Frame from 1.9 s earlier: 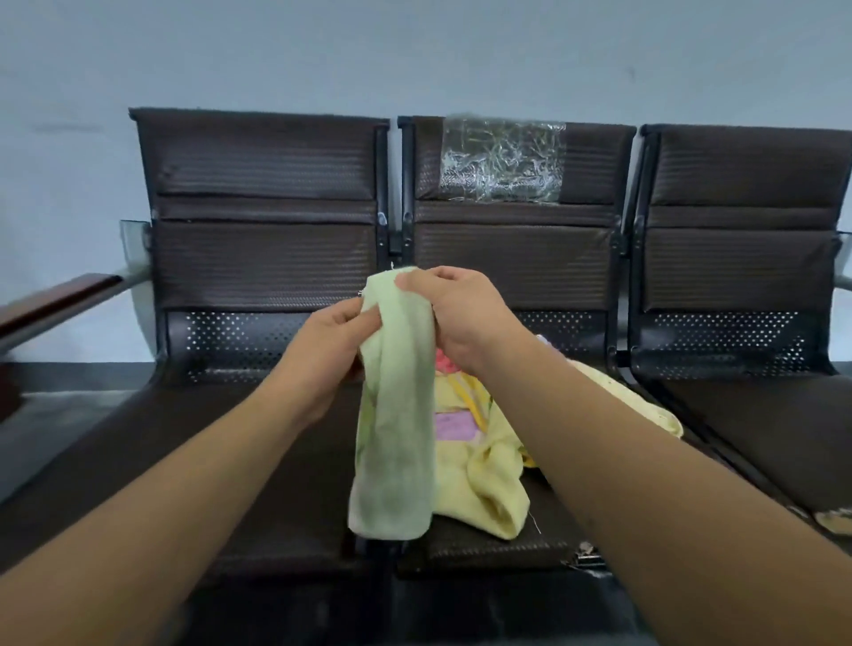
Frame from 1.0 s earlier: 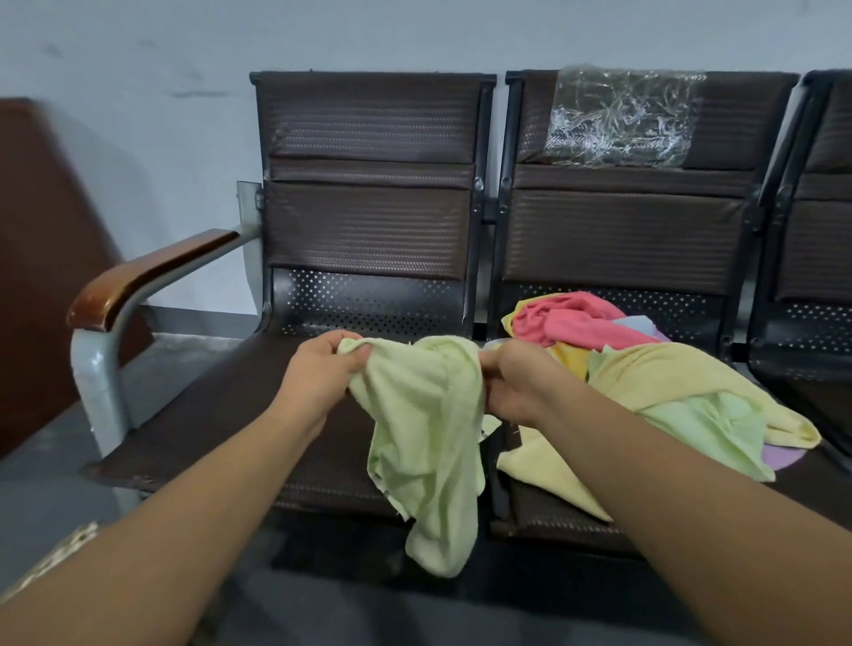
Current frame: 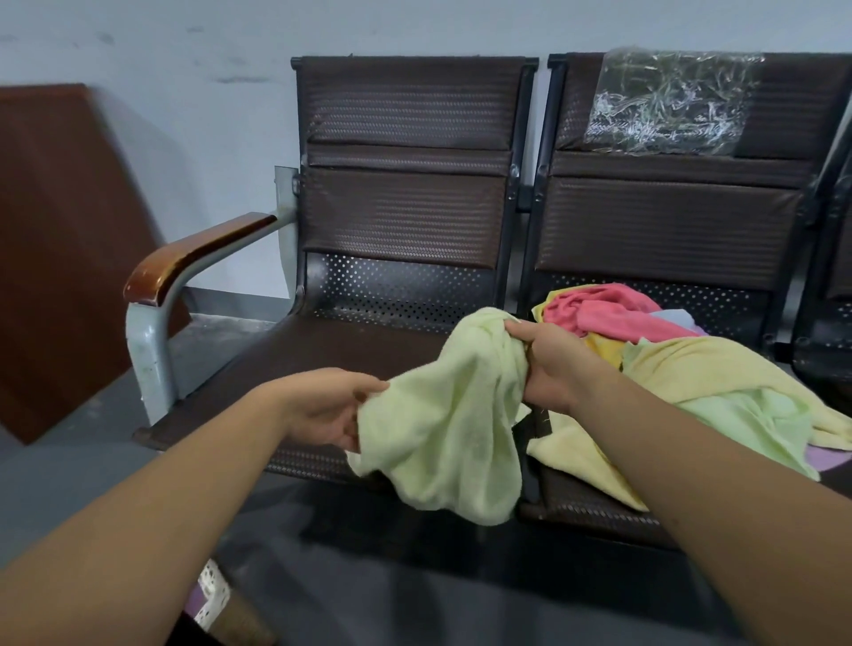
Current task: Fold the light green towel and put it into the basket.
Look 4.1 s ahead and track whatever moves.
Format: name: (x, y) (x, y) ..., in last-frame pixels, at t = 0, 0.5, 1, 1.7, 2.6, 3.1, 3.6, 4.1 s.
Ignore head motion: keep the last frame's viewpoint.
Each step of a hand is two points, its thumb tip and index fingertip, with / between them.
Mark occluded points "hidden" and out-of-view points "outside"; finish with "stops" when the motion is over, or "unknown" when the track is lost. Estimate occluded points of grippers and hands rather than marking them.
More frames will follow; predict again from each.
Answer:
light green striped towel: (453, 420) (450, 429) (422, 403) (419, 301) (385, 317) (373, 282) (373, 356) (390, 365)
left hand: (393, 391)/(390, 411) (418, 352)/(432, 358) (323, 302)/(334, 300) (244, 185)/(253, 150) (254, 226)/(258, 236) (244, 188)/(251, 201) (246, 199)/(250, 206) (336, 315)/(307, 290)
right hand: (505, 332)/(484, 327) (500, 327)/(495, 336) (515, 315)/(510, 308) (568, 211)/(553, 205) (494, 240)/(490, 248) (487, 211)/(476, 210) (479, 212)/(479, 216) (440, 303)/(456, 288)

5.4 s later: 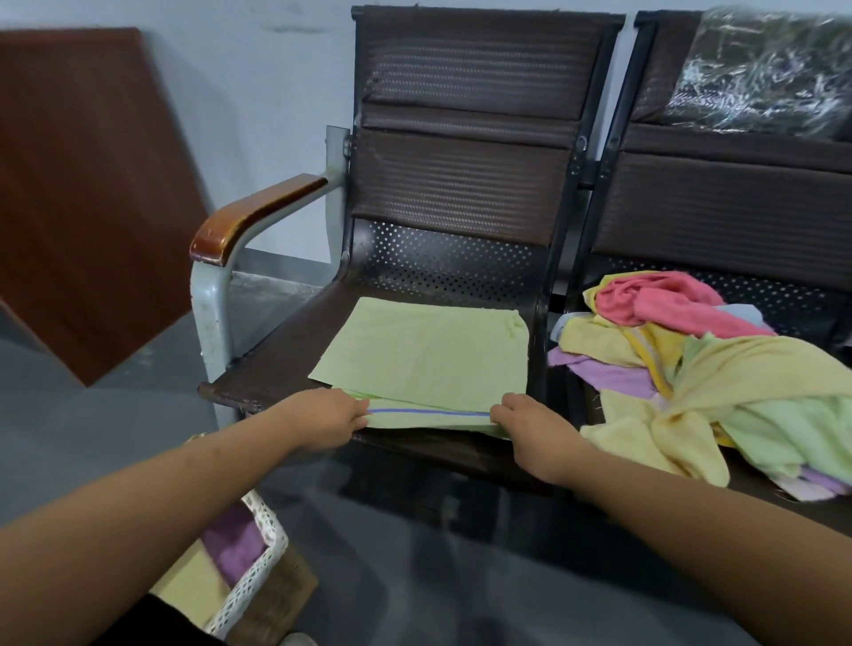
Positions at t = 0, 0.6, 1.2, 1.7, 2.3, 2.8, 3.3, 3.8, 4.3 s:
light green striped towel: (429, 362) (434, 377) (432, 375) (445, 381) (446, 385) (443, 381) (444, 374) (441, 370) (443, 365)
left hand: (364, 417)/(361, 408) (367, 380)/(370, 381) (369, 388)/(362, 395) (403, 358)/(403, 353) (334, 413)/(376, 418) (362, 470)/(367, 437) (357, 440)/(364, 435) (381, 413)/(384, 401) (362, 369)/(364, 380)
right hand: (518, 431)/(500, 425) (487, 403)/(488, 391) (490, 397)/(481, 388) (518, 375)/(519, 372) (546, 438)/(519, 426) (516, 446)/(526, 448) (532, 420)/(535, 429) (536, 396)/(542, 401) (530, 371)/(538, 375)

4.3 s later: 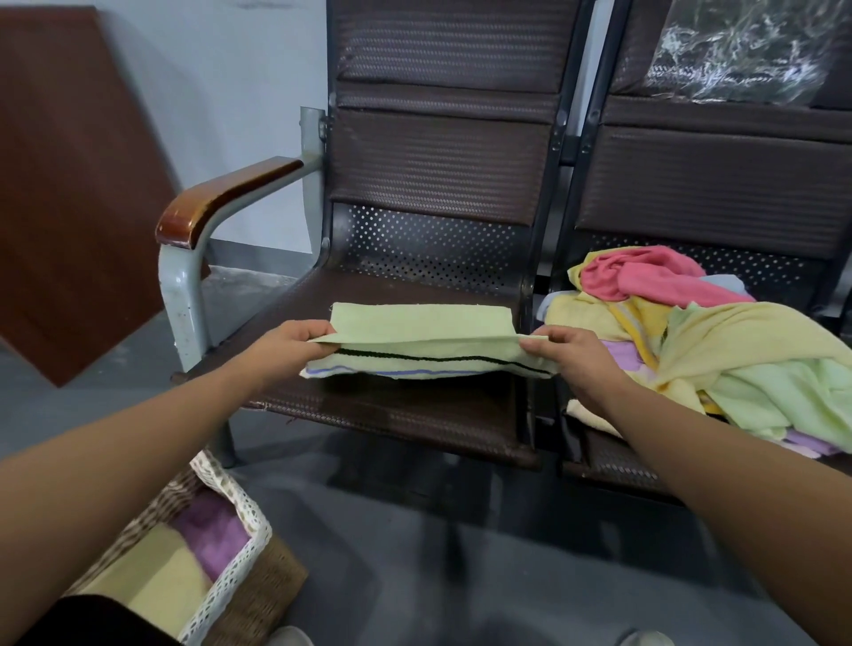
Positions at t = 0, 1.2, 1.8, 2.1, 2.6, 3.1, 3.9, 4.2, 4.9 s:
light green striped towel: (426, 341) (407, 383) (410, 375) (433, 377) (434, 379) (406, 372) (452, 374) (453, 370) (190, 383)
left hand: (342, 348)/(343, 359) (341, 363)/(306, 363) (340, 347)/(331, 343) (396, 321)/(396, 331) (394, 362)/(376, 374) (376, 353)/(365, 355) (421, 345)/(401, 354) (445, 344)/(439, 353) (167, 372)/(187, 359)
right hand: (515, 344)/(523, 347) (409, 384)/(414, 364) (403, 387)/(402, 381) (419, 327)/(427, 358) (429, 370)/(434, 384) (402, 378)/(394, 366) (479, 361)/(483, 356) (472, 352)/(471, 357) (226, 352)/(234, 357)

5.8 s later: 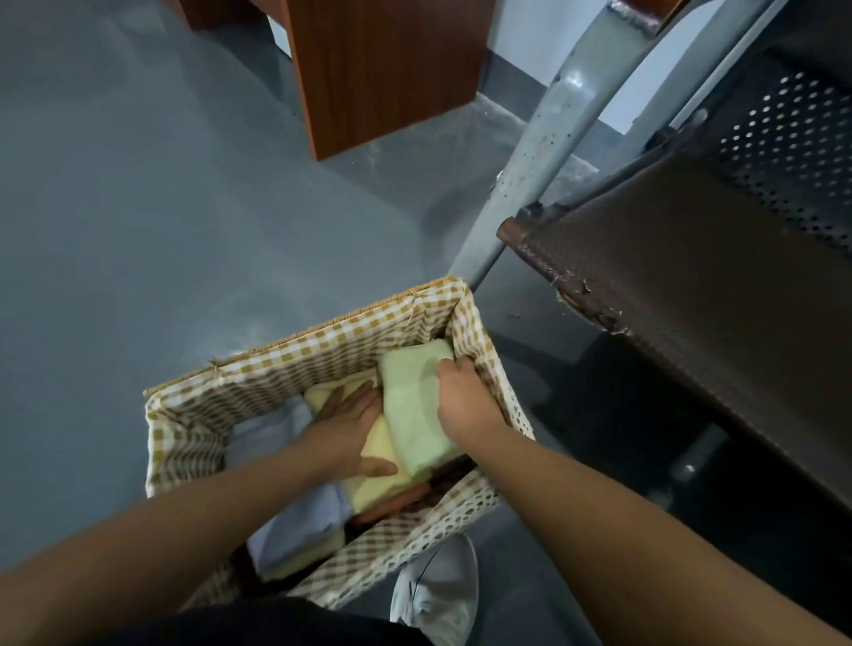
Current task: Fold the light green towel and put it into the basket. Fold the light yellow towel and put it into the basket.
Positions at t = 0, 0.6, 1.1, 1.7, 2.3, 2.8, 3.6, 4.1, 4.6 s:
light green striped towel: (418, 404) (423, 403) (464, 420) stops
left hand: (399, 467)/(384, 387) (385, 484)/(379, 395) (407, 364)/(399, 347) outside outside outside unknown
right hand: (455, 397)/(442, 374) (417, 448)/(405, 383) (430, 345)/(441, 322) outside outside outside outside outside outside

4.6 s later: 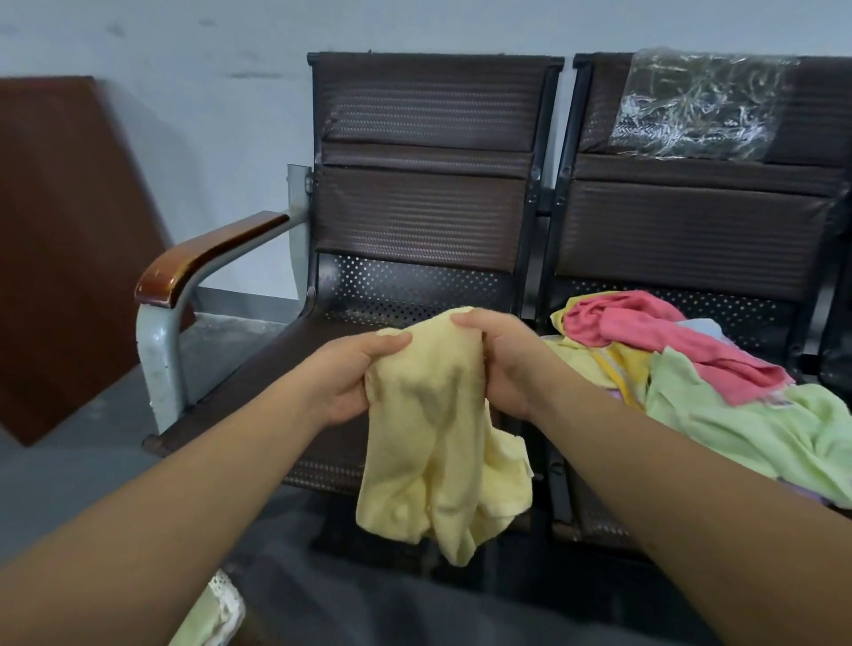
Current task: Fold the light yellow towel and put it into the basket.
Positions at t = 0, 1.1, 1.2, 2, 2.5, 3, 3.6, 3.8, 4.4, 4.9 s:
light yellow towel: (437, 433) (442, 433) (444, 436) (431, 406) (415, 355) (406, 314) (419, 349) (405, 326) (406, 231) (398, 417)
left hand: (413, 345)/(424, 345) (385, 318)/(395, 323) (401, 327)/(419, 330) (315, 296)/(326, 296) (277, 196)/(296, 217) (226, 188)/(257, 174) (279, 250)/(280, 231) (281, 219)/(284, 223) (279, 207)/(278, 203) (284, 465)/(284, 445)
right hand: (448, 324)/(431, 335) (477, 335)/(497, 326) (450, 315)/(465, 336) (527, 329)/(515, 328) (551, 222)/(529, 234) (585, 179)/(563, 175) (523, 239)/(524, 228) (504, 226)/(503, 218) (534, 215)/(524, 197) (527, 455)/(516, 442)

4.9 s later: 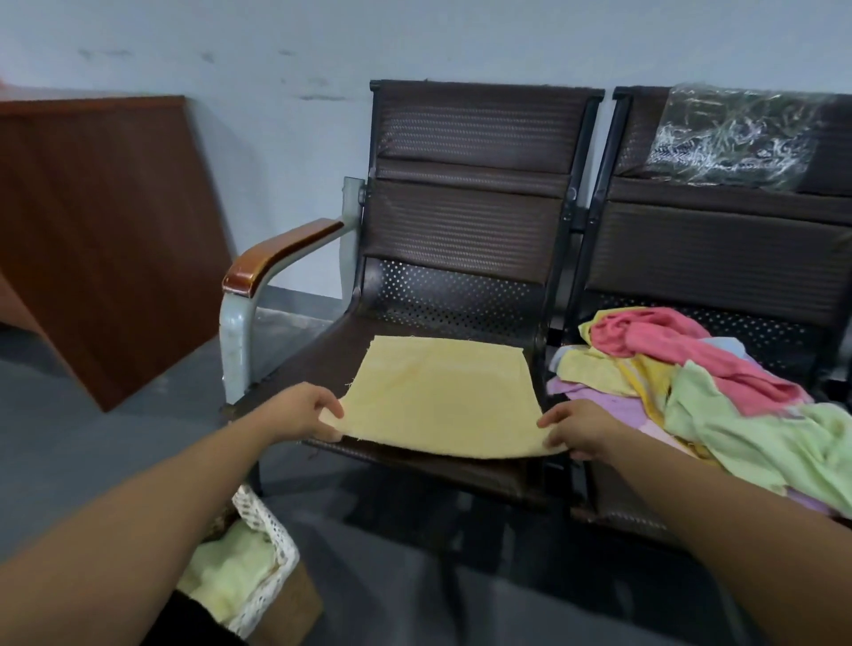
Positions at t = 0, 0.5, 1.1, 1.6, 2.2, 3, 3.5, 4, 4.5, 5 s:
light yellow towel: (443, 397) (446, 382) (451, 404) (447, 406) (444, 400) (464, 399) (476, 400) (433, 400) (471, 403) (470, 386)
left hand: (342, 433)/(342, 417) (337, 371)/(339, 370) (359, 354)/(357, 359) (371, 358)/(365, 358) (379, 389)/(355, 386) (439, 369)/(432, 371) (438, 381)/(422, 393) (421, 358)/(411, 362) (450, 375)/(438, 379) (467, 361)/(462, 360)
right hand: (550, 445)/(541, 433) (558, 393)/(559, 393) (551, 366)/(555, 371) (530, 369)/(533, 362) (419, 407)/(425, 389) (460, 381)/(465, 389) (457, 404)/(460, 389) (458, 354)/(444, 367) (480, 393)/(479, 392) (487, 363)/(471, 372)

